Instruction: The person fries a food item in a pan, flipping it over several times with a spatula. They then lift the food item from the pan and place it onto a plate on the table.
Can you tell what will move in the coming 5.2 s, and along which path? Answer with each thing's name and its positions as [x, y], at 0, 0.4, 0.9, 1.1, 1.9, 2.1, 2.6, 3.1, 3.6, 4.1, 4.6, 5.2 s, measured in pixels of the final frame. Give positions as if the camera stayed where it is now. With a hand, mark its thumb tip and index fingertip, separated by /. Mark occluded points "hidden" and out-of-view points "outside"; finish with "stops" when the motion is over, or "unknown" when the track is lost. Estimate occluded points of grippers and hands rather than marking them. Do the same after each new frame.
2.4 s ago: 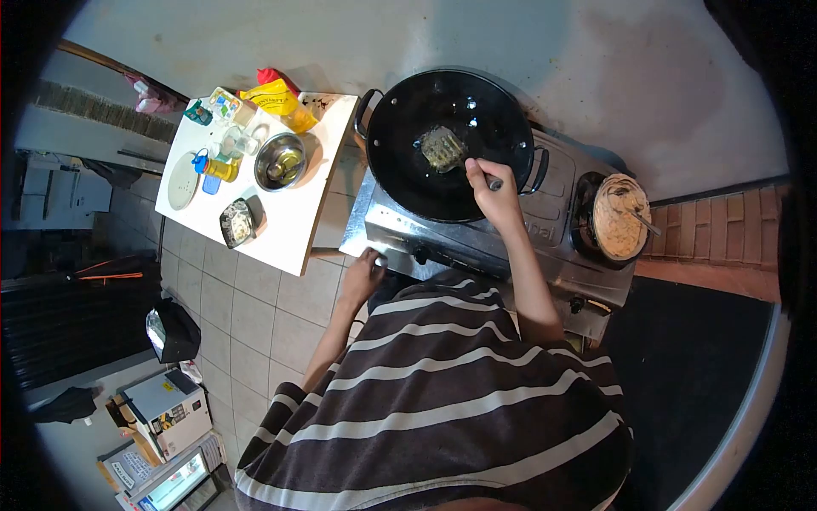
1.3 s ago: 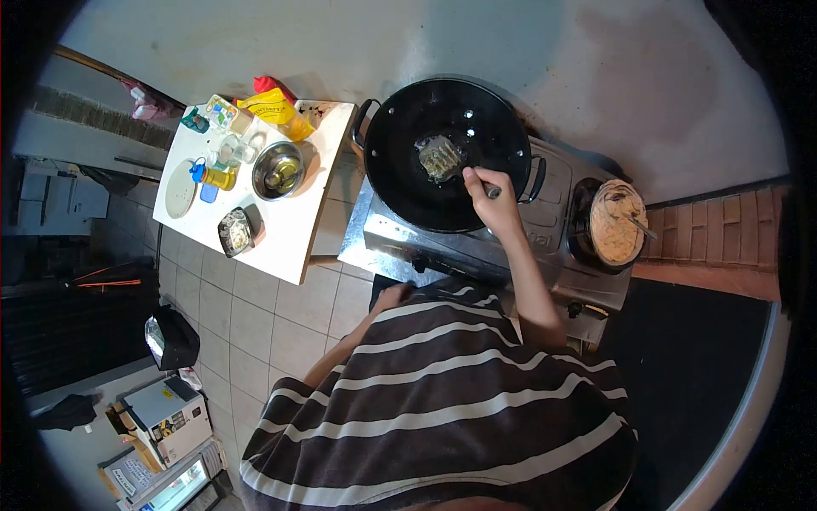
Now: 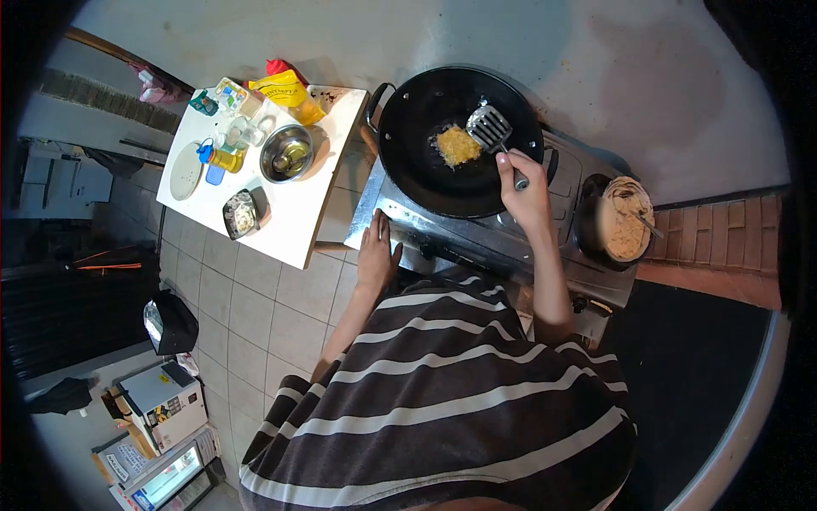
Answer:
slotted metal spatula: [499, 144] [489, 155] [483, 156] stops
right hand: [500, 151]/[504, 162] [499, 158]/[504, 173] [499, 151]/[500, 175] [494, 151]/[494, 176] [484, 152]/[488, 175] [484, 151]/[488, 177] [483, 151]/[488, 177] [483, 150]/[488, 176] [483, 150]/[489, 175] [480, 152]/[483, 170] [482, 152]/[486, 172] [486, 149]/[490, 170]

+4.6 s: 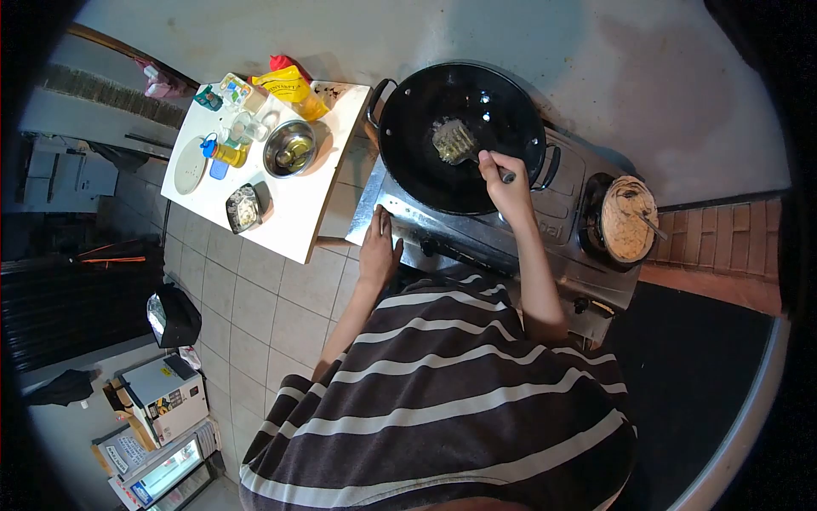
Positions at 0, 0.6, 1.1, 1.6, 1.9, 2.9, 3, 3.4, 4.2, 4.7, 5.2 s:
slotted metal spatula: [471, 155] [477, 153] [507, 144] [487, 160] [470, 161] [468, 165] [469, 167] [469, 169] [456, 188] [514, 151] [513, 143]
golden fried fritter: [452, 142] [452, 142] [452, 142] [438, 152] [429, 154] [438, 157] [438, 158] [435, 156] [425, 182] [451, 152] [451, 152]
right hand: [482, 148]/[486, 169] [486, 145]/[490, 166] [502, 150]/[509, 162] [490, 159]/[496, 175] [481, 159]/[484, 182] [465, 199]/[473, 205] [465, 199]/[473, 206] [470, 210]/[477, 216] [448, 240]/[457, 242] [495, 185]/[503, 194] [509, 109]/[527, 129]

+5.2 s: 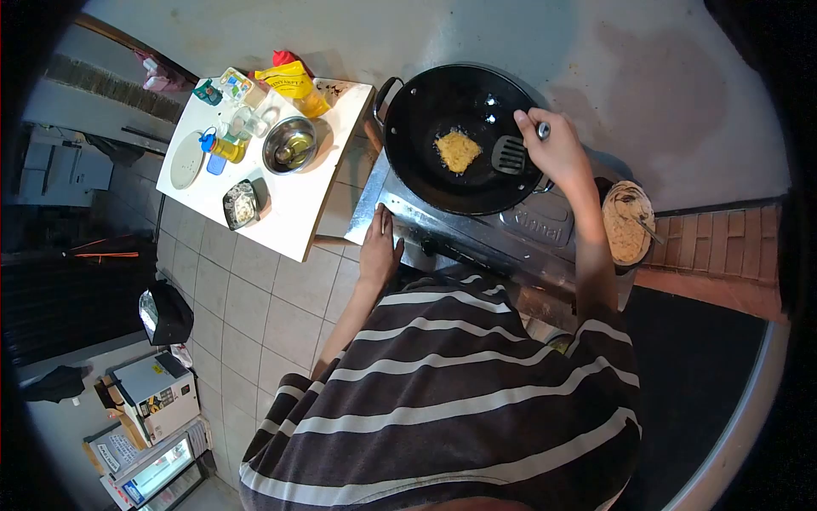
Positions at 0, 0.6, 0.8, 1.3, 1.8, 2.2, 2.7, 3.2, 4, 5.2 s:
slotted metal spatula: [521, 146] [493, 153] [480, 158] [476, 180] [470, 195] [460, 198] [441, 214] [460, 212] [479, 210] [449, 206]
golden fried fritter: [457, 151] [449, 141] [448, 141] [437, 158] [437, 164] [430, 165] [415, 168] [430, 175] [444, 177] [423, 172]
left hand: [398, 238]/[387, 207] [399, 240]/[386, 207] [399, 239]/[386, 207] [398, 239]/[386, 207] [374, 246]/[363, 218] [347, 249]/[350, 234] [343, 261]/[353, 249] [349, 237]/[361, 231] [399, 238]/[391, 222] [348, 239]/[357, 234]
right hand: [518, 112]/[535, 132] [511, 134]/[512, 143] [501, 151]/[495, 155] [499, 194]/[493, 190] [485, 234]/[482, 230] [470, 234]/[468, 231] [445, 249]/[443, 245] [470, 257]/[468, 251] [493, 256]/[492, 251] [456, 254]/[457, 249]

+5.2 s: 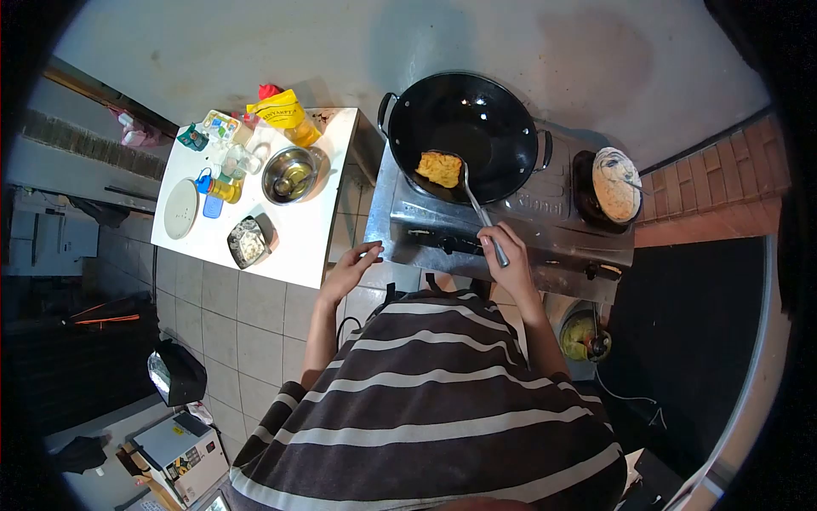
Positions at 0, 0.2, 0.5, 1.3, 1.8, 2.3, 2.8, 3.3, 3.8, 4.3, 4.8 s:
left hand: [378, 246]/[382, 242] [375, 248]/[380, 245] [390, 251]/[394, 248] [400, 256]/[411, 259] [391, 260]/[399, 268] [379, 265]/[385, 272] [366, 269]/[370, 275] [368, 268]/[373, 274] [377, 266]/[381, 272] [385, 264]/[390, 270] [387, 265]/[393, 270]
right hand: [485, 235]/[484, 230] [488, 235]/[487, 231] [493, 232]/[491, 229] [501, 226]/[501, 222] [499, 230]/[499, 226] [487, 233]/[487, 229] [476, 235]/[476, 231] [479, 231]/[483, 230] [489, 228]/[493, 234] [486, 237]/[490, 236] [481, 240]/[491, 241]

